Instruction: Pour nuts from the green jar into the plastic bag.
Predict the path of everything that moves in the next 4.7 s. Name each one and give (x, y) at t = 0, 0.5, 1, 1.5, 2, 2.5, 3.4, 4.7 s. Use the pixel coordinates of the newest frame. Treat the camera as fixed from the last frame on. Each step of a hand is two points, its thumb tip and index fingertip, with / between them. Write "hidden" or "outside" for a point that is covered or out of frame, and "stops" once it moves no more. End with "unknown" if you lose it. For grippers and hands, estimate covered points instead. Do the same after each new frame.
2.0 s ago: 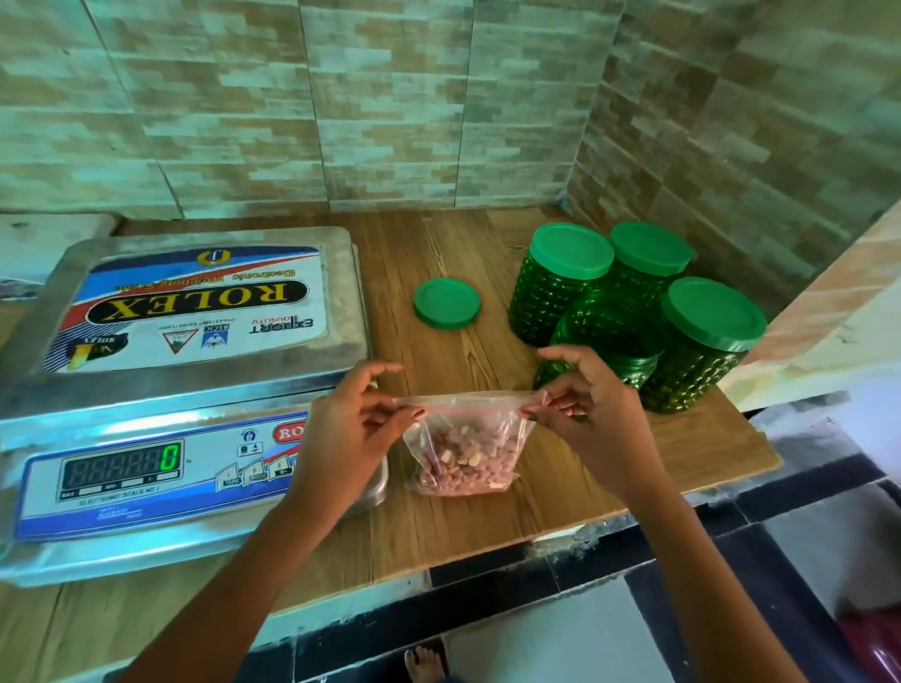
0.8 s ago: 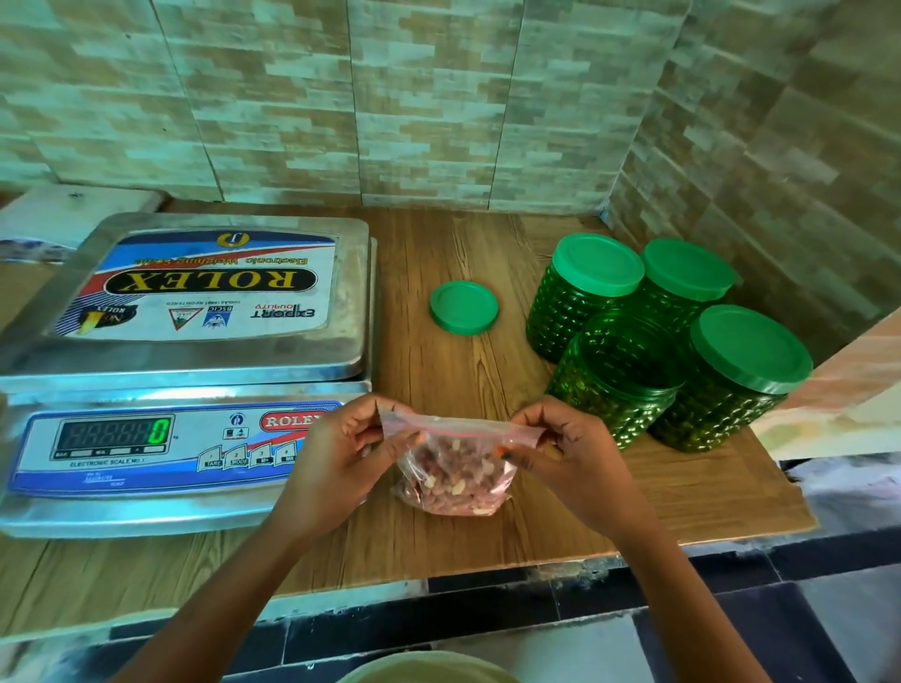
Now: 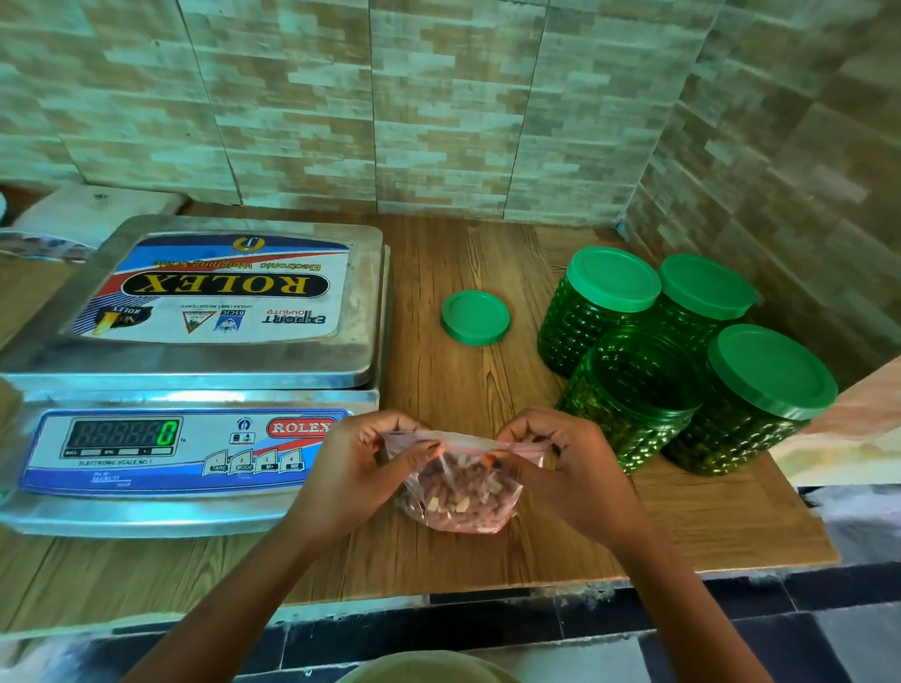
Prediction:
clear zip bag of peanuts: (463, 483) (461, 485) (462, 480) (465, 476) (466, 471) (404, 384) (210, 261) (208, 273)
left hand: (432, 449)/(439, 447) (453, 446)/(455, 443) (424, 442)/(433, 435) (397, 438)/(404, 425) (443, 518)/(415, 406) (376, 461)/(362, 371) (198, 273)/(192, 270) (5, 383)/(36, 341)
right hand: (489, 459)/(491, 451) (470, 459)/(467, 451) (488, 448)/(488, 447) (532, 453)/(531, 450) (463, 534)/(481, 470) (413, 457)/(417, 412) (234, 265)/(241, 227) (316, 363)/(306, 335)

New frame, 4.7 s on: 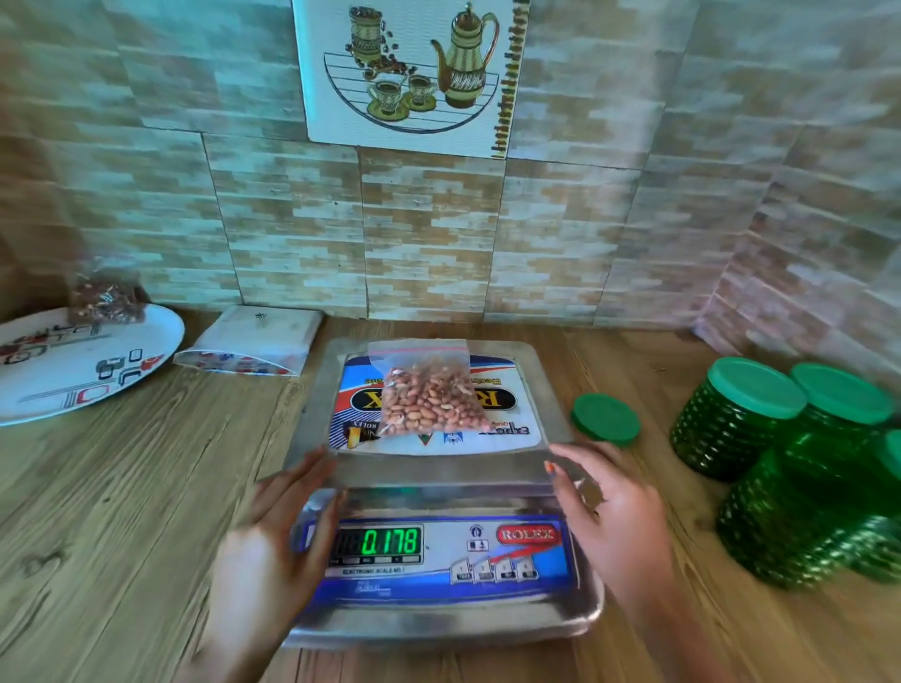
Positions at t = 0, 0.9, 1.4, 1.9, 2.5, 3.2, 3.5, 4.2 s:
clear zip bag of peanuts: (428, 391) (428, 391) (428, 391) (428, 391) (428, 391) (428, 391) (433, 397) (376, 367)
left hand: (338, 497)/(337, 457) (255, 611)/(249, 575) (256, 605)/(250, 570) (251, 614)/(245, 579) (252, 613)/(247, 579) (285, 359)/(312, 362) (362, 317)/(398, 351) (331, 348)/(292, 285)
right hand: (552, 472)/(545, 448) (612, 603)/(606, 578) (611, 594)/(604, 569) (609, 591)/(603, 571) (610, 597)/(606, 575) (543, 398)/(536, 381) (463, 370)/(474, 349) (387, 415)/(379, 369)

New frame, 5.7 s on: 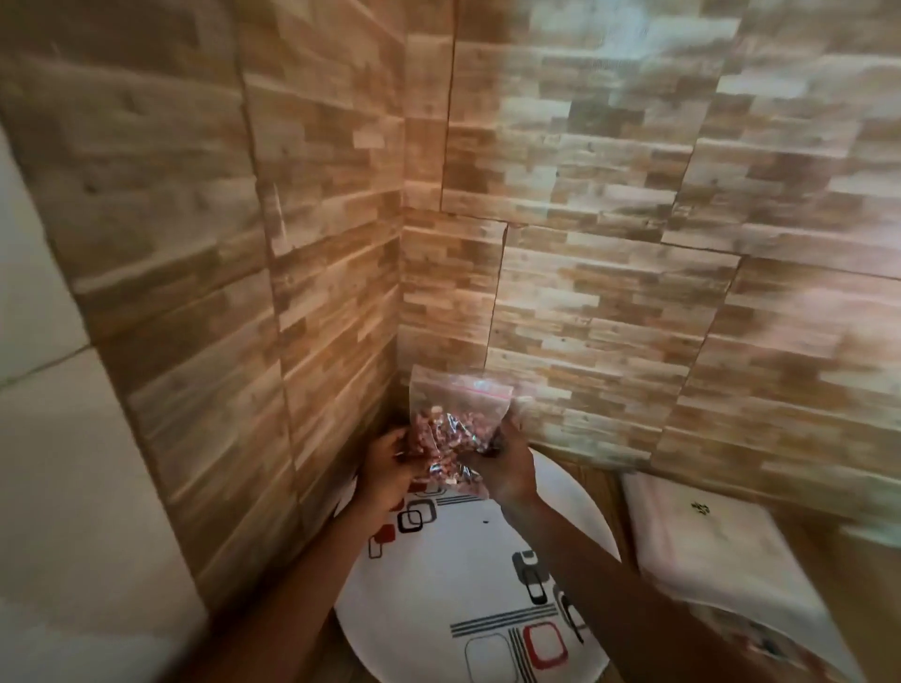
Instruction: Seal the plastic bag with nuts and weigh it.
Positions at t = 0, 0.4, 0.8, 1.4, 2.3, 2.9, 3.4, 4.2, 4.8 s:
left hand: (433, 466)/(428, 433) (429, 460)/(421, 433) (437, 450)/(412, 427) (537, 592)/(544, 534) unknown
right hand: (455, 460)/(478, 421) (459, 453)/(474, 426) (465, 456)/(490, 420) (570, 623)/(571, 539) unknown

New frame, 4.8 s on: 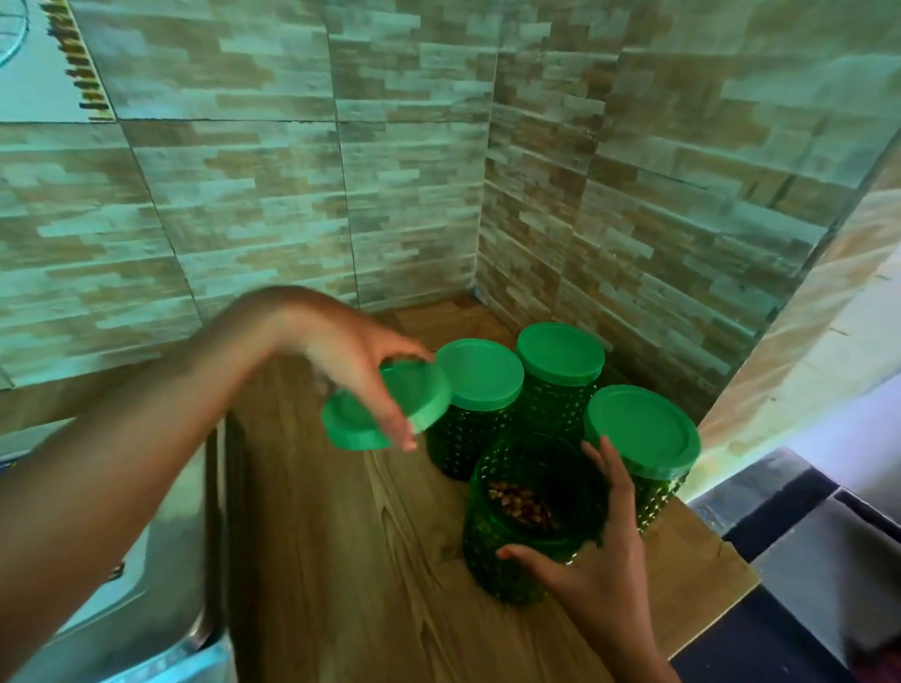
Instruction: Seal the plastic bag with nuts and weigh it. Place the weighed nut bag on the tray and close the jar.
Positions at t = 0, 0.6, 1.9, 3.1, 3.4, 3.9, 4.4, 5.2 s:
green jar lid: (386, 404) (545, 475) (538, 477) (543, 478) (543, 482) (545, 489) (582, 532) (704, 558)
green textured jar: (531, 521) (524, 545) (528, 544) (530, 548) (528, 551) (527, 547) (567, 593) (672, 613)
green textured jar with lid: (638, 453) (638, 453) (638, 453) (638, 453) (638, 453) (638, 453) (638, 453) (563, 489)
left hand: (407, 446)/(441, 367) (611, 527)/(565, 400) (602, 524)/(590, 438) (604, 519)/(590, 428) (593, 525)/(593, 445) (587, 538)/(605, 458) (574, 456)/(671, 388) (565, 528)/(650, 427)
right hand: (495, 556)/(589, 426) (486, 583)/(569, 484) (478, 578)/(577, 474) (484, 584)/(577, 477) (482, 581)/(558, 485) (488, 585)/(567, 484) (535, 658)/(605, 524) (621, 664)/(736, 559)

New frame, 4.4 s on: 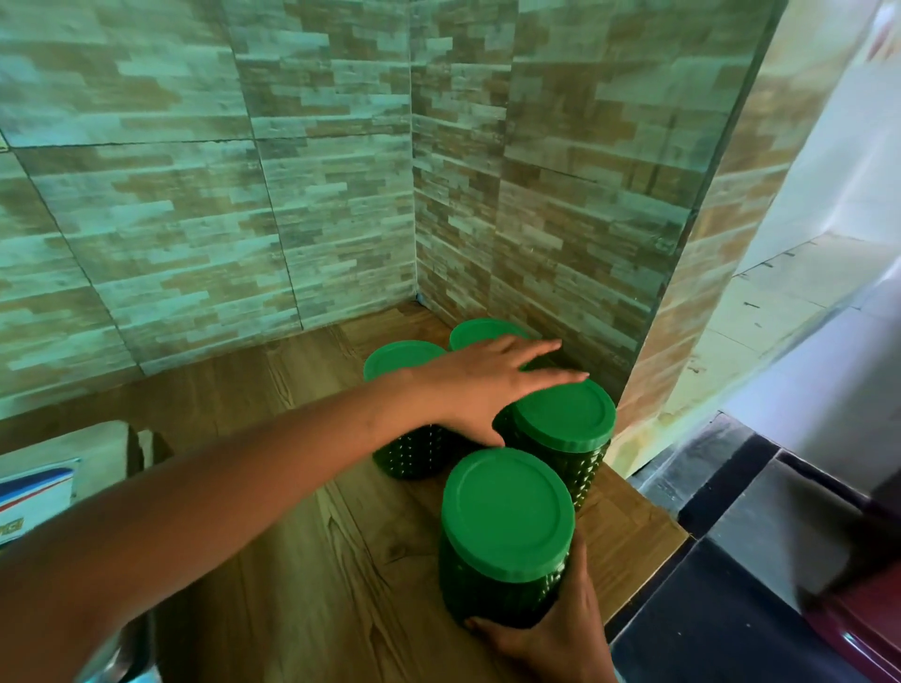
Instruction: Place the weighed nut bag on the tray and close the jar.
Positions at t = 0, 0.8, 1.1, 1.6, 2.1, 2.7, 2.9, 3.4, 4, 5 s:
green jar lid: (508, 510) (613, 516) (597, 448) (566, 399) stops
green textured jar: (503, 570) (595, 573) (586, 502) (562, 447) (565, 453) stops
green textured jar with lid: (562, 439) (499, 474) (482, 487) (479, 487) (480, 486) (484, 473) stops
left hand: (505, 441)/(583, 366) (500, 511)/(569, 405) (484, 528)/(547, 410) (486, 524)/(530, 401) (488, 522)/(521, 397) (436, 579)/(443, 477) (331, 645)/(351, 532) outside unknown
right hand: (469, 635)/(537, 501) (551, 628)/(647, 515) (545, 547)/(620, 463) (521, 486)/(588, 421) (521, 486)/(598, 423) (479, 557)/(558, 480) (371, 612)/(446, 511) outside unknown

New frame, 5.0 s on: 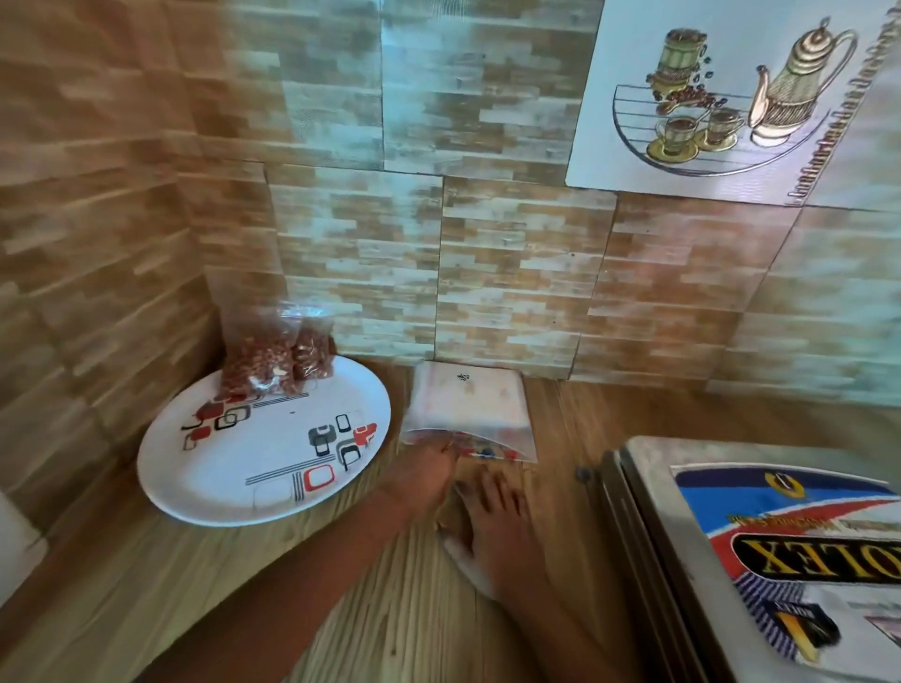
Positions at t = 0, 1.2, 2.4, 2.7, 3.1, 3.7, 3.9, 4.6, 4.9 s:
empty clear zip bag: hidden (478, 417) (544, 682) outside outside outside outside outside outside
left hand: (456, 455)/(466, 438) (449, 431)/(453, 426) (471, 591)/(487, 578) (583, 672)/(589, 644) outside outside outside outside outside
right hand: (443, 528)/(458, 472) (452, 504)/(475, 467) (581, 586)/(599, 533) outside outside outside outside outside outside

